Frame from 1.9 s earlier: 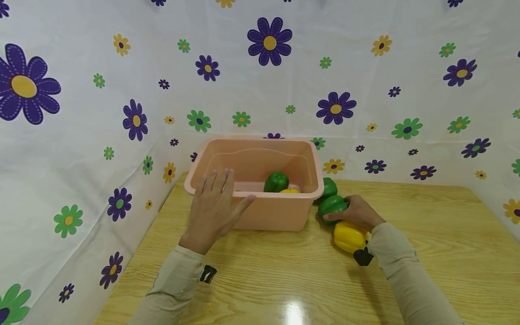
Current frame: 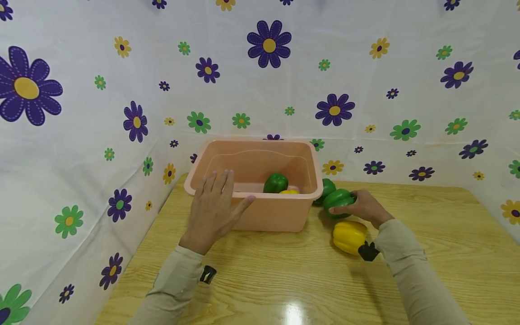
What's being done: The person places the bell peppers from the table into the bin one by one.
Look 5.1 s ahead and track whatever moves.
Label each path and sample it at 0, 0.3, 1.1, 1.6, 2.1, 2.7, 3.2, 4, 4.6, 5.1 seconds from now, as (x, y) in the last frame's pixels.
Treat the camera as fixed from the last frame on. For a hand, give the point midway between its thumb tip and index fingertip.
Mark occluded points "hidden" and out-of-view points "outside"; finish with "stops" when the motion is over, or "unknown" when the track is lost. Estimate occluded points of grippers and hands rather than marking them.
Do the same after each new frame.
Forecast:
green bell pepper: (339, 203) (341, 200) (347, 186) (348, 178) (348, 170) (345, 160) (341, 155) (334, 151) (325, 147) (319, 148)
right hand: (325, 201) (326, 197) (331, 186) (333, 177) (332, 170) (330, 160) (326, 155) (319, 151) (311, 149) (305, 150)

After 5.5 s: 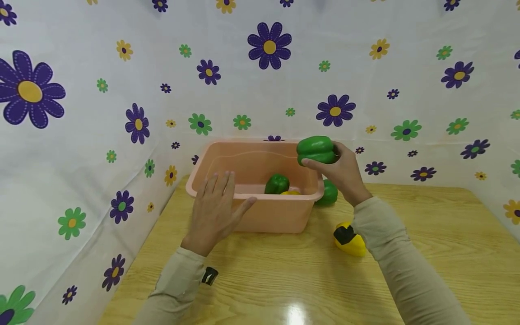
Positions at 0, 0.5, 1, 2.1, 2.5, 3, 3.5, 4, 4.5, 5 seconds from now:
green bell pepper: (315, 151) (311, 151) (310, 152) (294, 190) stops
right hand: (301, 152) (298, 154) (296, 154) (310, 148) (321, 153) (327, 168) (326, 189) (327, 208) (331, 224) (334, 229)

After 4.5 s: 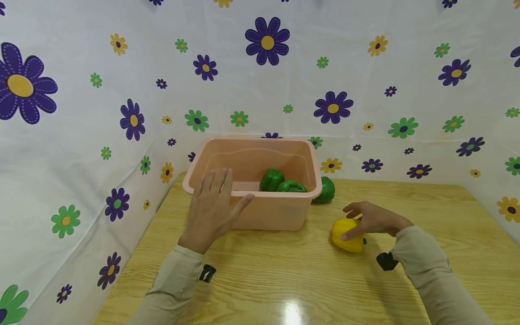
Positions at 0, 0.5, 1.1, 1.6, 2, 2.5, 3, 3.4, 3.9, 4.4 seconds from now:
yellow bell pepper: (348, 235) (347, 235) (347, 235) (347, 234) (347, 229) (349, 215) (349, 200) (347, 189) (343, 174) (339, 159)
right hand: (328, 221) (331, 226) (334, 230) (333, 231) (333, 225) (333, 212) (333, 198) (331, 187) (326, 174) (323, 160)

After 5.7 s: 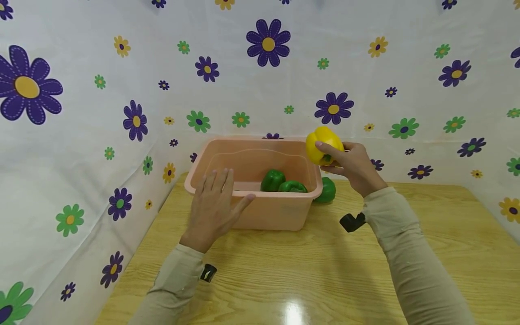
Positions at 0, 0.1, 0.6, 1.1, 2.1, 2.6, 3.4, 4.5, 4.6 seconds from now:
yellow bell pepper: (324, 145) (324, 145) (295, 151) (244, 182) stops
right hand: (310, 146) (309, 146) (299, 144) (311, 143) (325, 150) (324, 163) (317, 183) (313, 187) (313, 187)

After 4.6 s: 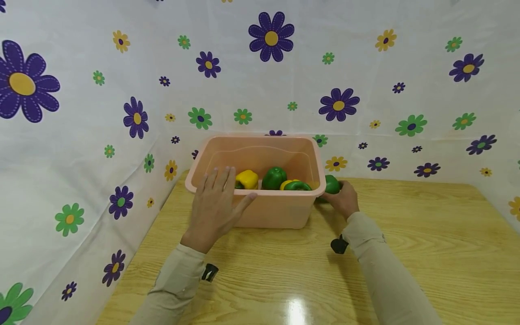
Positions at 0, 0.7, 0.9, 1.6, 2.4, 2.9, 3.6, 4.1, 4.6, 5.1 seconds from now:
green bell pepper: (330, 186) (333, 186) (335, 185) (349, 170) (346, 148) (337, 141) (324, 136) (313, 136) (307, 137) (303, 138)
right hand: (316, 185) (321, 185) (324, 183) (339, 167) (337, 148) (329, 143) (316, 138) (307, 139) (300, 140) (297, 140)

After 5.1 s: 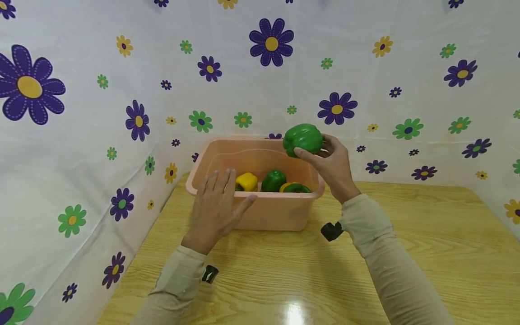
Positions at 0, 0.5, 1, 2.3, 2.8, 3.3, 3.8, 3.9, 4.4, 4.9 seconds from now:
green bell pepper: (297, 189) (297, 189) (297, 189) (317, 191) (345, 193) (359, 194) stops
yellow bell pepper: (247, 182) (247, 182) (247, 182) (251, 181) (276, 183) (286, 183) stops
green bell pepper: (302, 141) (251, 184) (251, 184) (269, 187) (293, 189) (306, 189) stops
pink plastic bin: (257, 183) (257, 183) (257, 183) (279, 184) (307, 186) (320, 187) stops
left hand: (238, 183) (238, 183) (237, 182) (228, 159) (254, 160) (268, 161) (271, 161) unknown
right hand: (296, 143) (301, 139) (309, 138) (324, 163) (351, 165) (365, 164) (367, 164) (367, 164) (362, 166) (363, 167)

